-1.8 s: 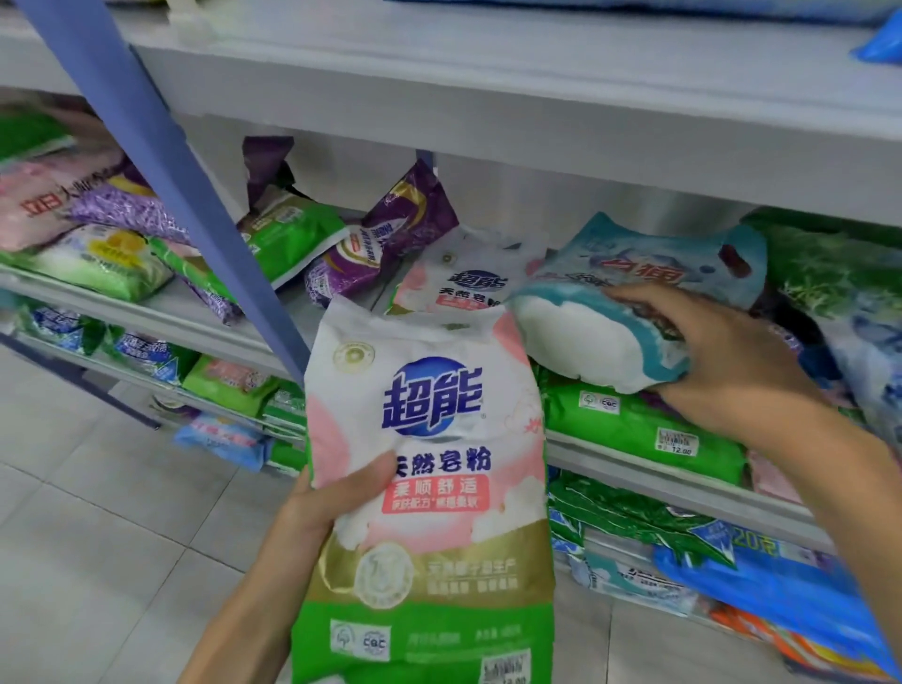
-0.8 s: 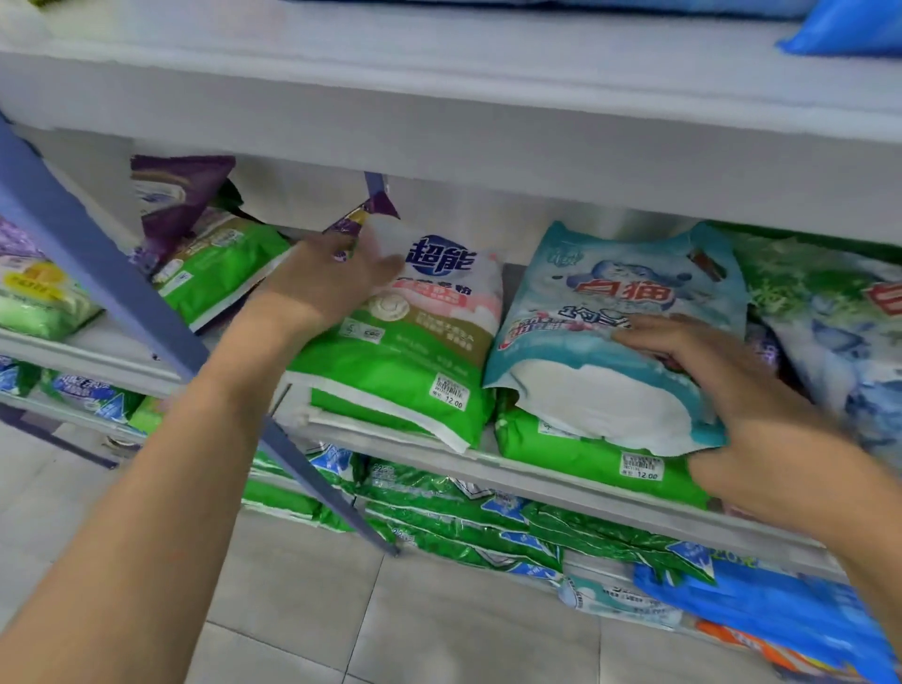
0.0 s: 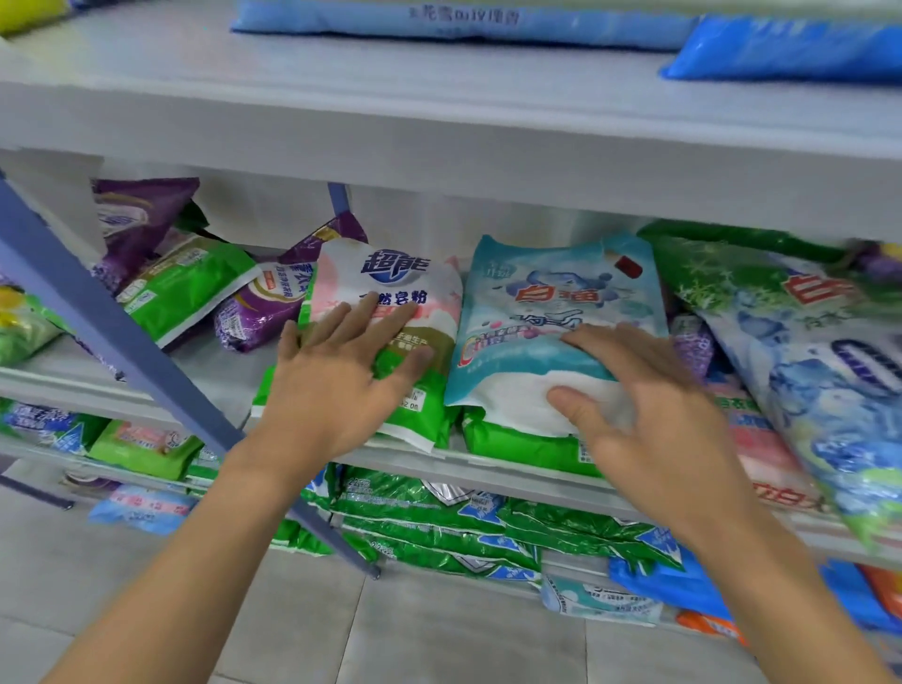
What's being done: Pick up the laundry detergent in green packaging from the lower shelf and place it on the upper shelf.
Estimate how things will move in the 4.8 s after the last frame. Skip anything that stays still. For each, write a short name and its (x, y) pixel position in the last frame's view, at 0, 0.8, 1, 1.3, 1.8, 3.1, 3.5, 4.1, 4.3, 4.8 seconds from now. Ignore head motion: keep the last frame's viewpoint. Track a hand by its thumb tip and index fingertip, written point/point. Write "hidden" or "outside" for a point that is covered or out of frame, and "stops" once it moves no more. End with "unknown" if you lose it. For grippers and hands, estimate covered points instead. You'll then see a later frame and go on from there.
teal detergent bag with white base: (557, 327) (537, 318) (538, 322) (539, 337) (475, 318) stops
purple lavender detergent bag: (691, 343) (675, 358) (694, 358) (707, 331) (734, 272) hidden hidden hidden (561, 391) (566, 396)
purple lavender detergent bag: (282, 286) (282, 286) (282, 286) (282, 286) (282, 286) (282, 286) (316, 291) (376, 299) (399, 302) (380, 341)
left hand: (427, 347)/(415, 297) (540, 341)/(529, 307) (527, 341)/(525, 310) (560, 361)/(541, 322) (706, 415)/(634, 373) unknown
right hand: (551, 389)/(563, 336) (666, 357)/(680, 375) (684, 331)/(710, 337) unknown

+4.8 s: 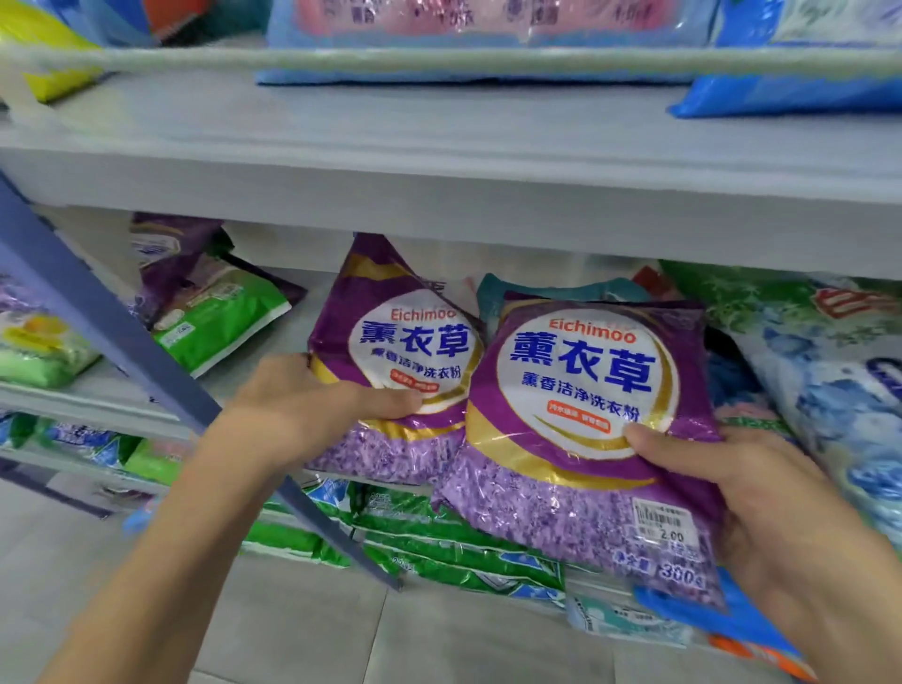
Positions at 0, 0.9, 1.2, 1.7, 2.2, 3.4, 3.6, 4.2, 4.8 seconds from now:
purple lavender detergent bag: (585, 423) outside hidden hidden hidden outside outside hidden hidden
purple lavender detergent bag: (399, 367) (634, 580) outside hidden hidden outside outside hidden hidden
left hand: (429, 394)/(384, 383) (732, 681)/(704, 608) unknown

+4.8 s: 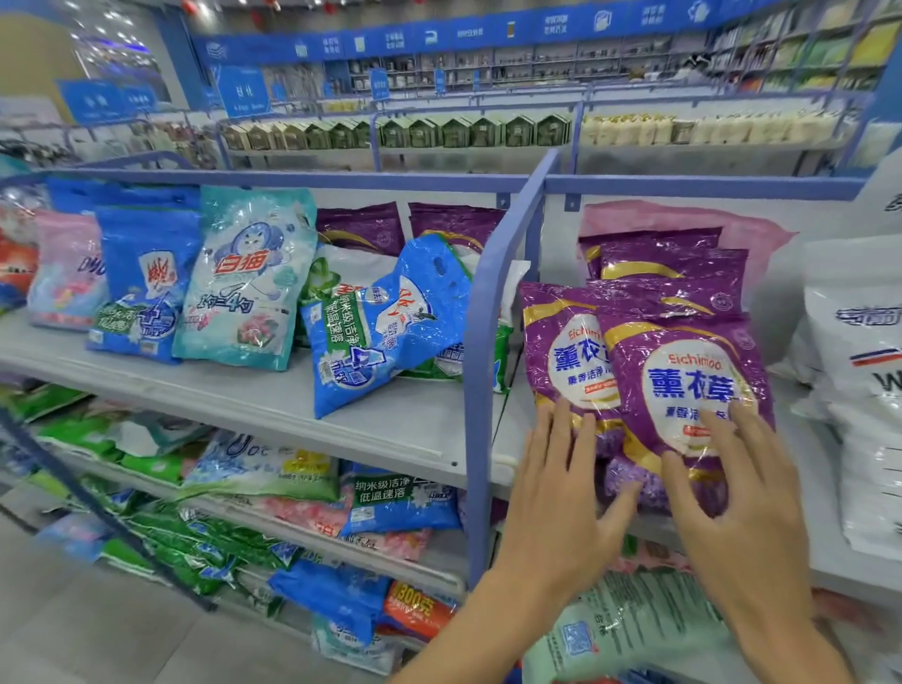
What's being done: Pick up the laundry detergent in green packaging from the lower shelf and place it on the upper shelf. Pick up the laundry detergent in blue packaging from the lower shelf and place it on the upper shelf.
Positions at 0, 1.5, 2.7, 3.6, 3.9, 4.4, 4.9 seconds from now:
blue detergent bag: (392, 322) (412, 327) (113, 283) (55, 285) (52, 273) (83, 296) (22, 282)
pink and light blue OMO detergent bag: (68, 271) (68, 271) (68, 271) (68, 271) (68, 271) (80, 272) (21, 227)
left hand: (639, 475)/(584, 398) (345, 314)/(336, 289) (24, 279)/(43, 282) outside outside outside outside/(27, 261)
right hand: (672, 461)/(705, 412) (360, 353)/(409, 342) (95, 249)/(114, 253) (55, 309)/(74, 293) (81, 301)/(97, 289) (68, 289)/(103, 289) (23, 237)/(20, 233)

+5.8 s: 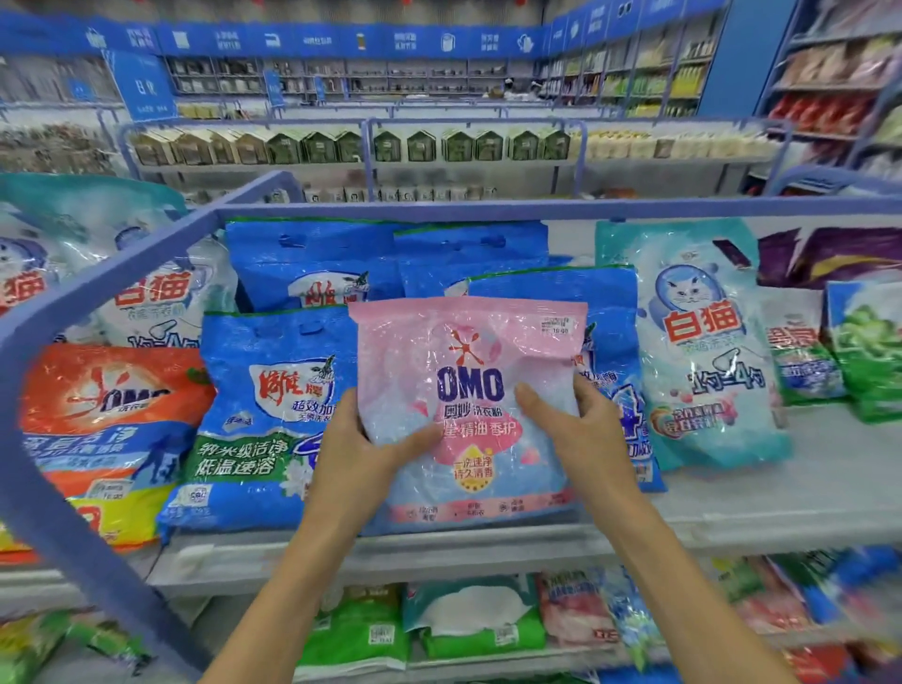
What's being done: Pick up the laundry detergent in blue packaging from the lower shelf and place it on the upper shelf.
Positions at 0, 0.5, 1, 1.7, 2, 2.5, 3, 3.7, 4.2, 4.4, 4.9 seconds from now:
pink and light blue OMO detergent bag: (468, 412) (474, 420) (528, 382) stops
green and white Ariel detergent bag: (874, 346) (874, 346) (874, 346) (889, 353) outside (889, 360) (833, 385) outside (884, 457) (789, 486) (503, 486)
green and white Ariel detergent bag: (796, 346) (796, 346) (796, 346) (815, 336) (802, 340) (851, 339) (815, 334) outside outside (888, 482) (401, 535)
left hand: (439, 435)/(400, 394) (475, 422)/(423, 375) (780, 456)/(723, 417) (825, 373)/(765, 322) (822, 383)/(752, 324) (870, 377)/(862, 339) (839, 330)/(760, 338) outside outside outside/(820, 501) (459, 535)/(471, 565)
right hand: (517, 388)/(526, 382) (582, 422)/(597, 395) outside/(901, 420) outside outside outside outside/(880, 368) outside outside outside/(861, 392) (632, 549)/(589, 439)

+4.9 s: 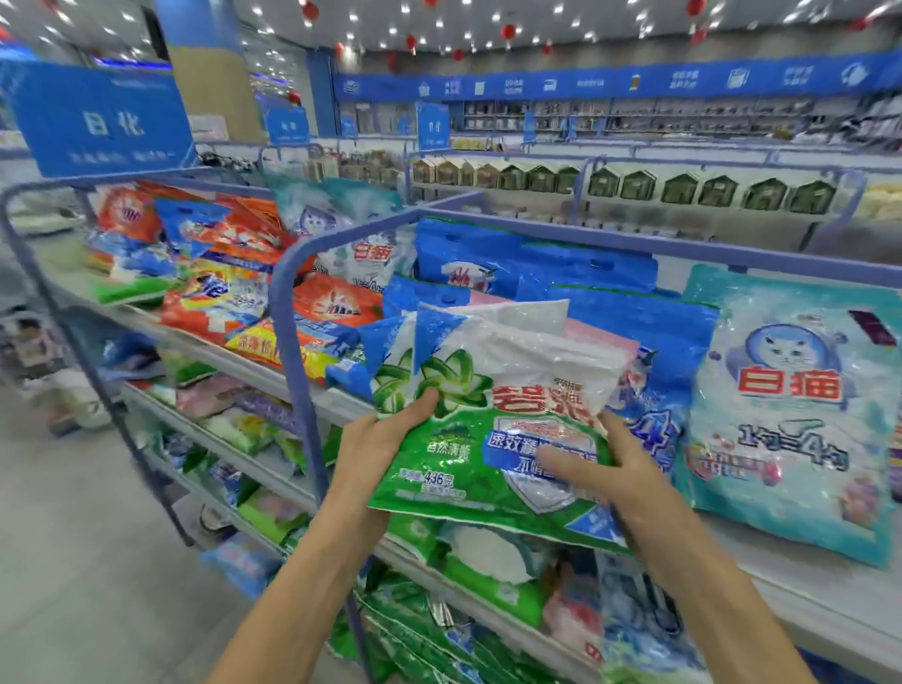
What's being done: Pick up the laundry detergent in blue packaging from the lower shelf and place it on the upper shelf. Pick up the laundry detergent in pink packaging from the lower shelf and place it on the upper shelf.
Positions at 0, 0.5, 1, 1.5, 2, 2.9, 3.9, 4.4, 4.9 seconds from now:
green and white Ariel detergent bag: (507, 426) (430, 311) stops
green and white Ariel detergent bag: (395, 364) (354, 265) (361, 269) (359, 271) hidden hidden hidden hidden hidden
left hand: (440, 406)/(440, 426) (391, 287)/(385, 298) (397, 293)/(353, 275) (412, 374)/(400, 338) (598, 613)/(600, 544) unknown
right hand: (520, 441)/(557, 397) (434, 334)/(467, 300) (435, 332)/(474, 303) (477, 382)/(490, 362) (748, 669)/(794, 626) unknown

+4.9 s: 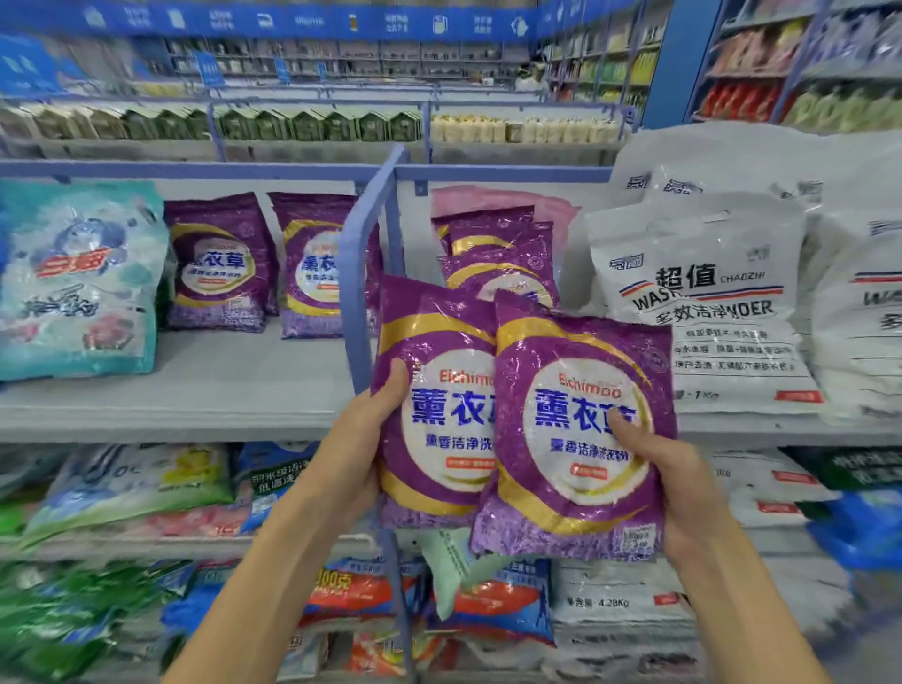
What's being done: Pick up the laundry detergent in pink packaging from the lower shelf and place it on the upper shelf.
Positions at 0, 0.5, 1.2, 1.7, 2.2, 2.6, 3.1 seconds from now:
purple lavender detergent bag: (581, 430) (278, 525) (234, 346) (296, 303) (306, 282) (307, 291) (311, 295)
purple lavender detergent bag: (441, 405) (111, 495) (122, 329) (226, 282) (209, 275) (195, 274) (213, 288)
left hand: (408, 363)/(444, 375) (37, 429)/(132, 438) (66, 277)/(112, 290) (186, 246)/(200, 246) (160, 250)/(159, 235) (219, 255)/(207, 215) (233, 225)/(238, 226)
right hand: (606, 422)/(582, 412) (313, 478)/(306, 468) (257, 283)/(261, 293) (311, 242)/(317, 253) (329, 208)/(331, 214) (333, 205)/(334, 221) (301, 230)/(308, 219)

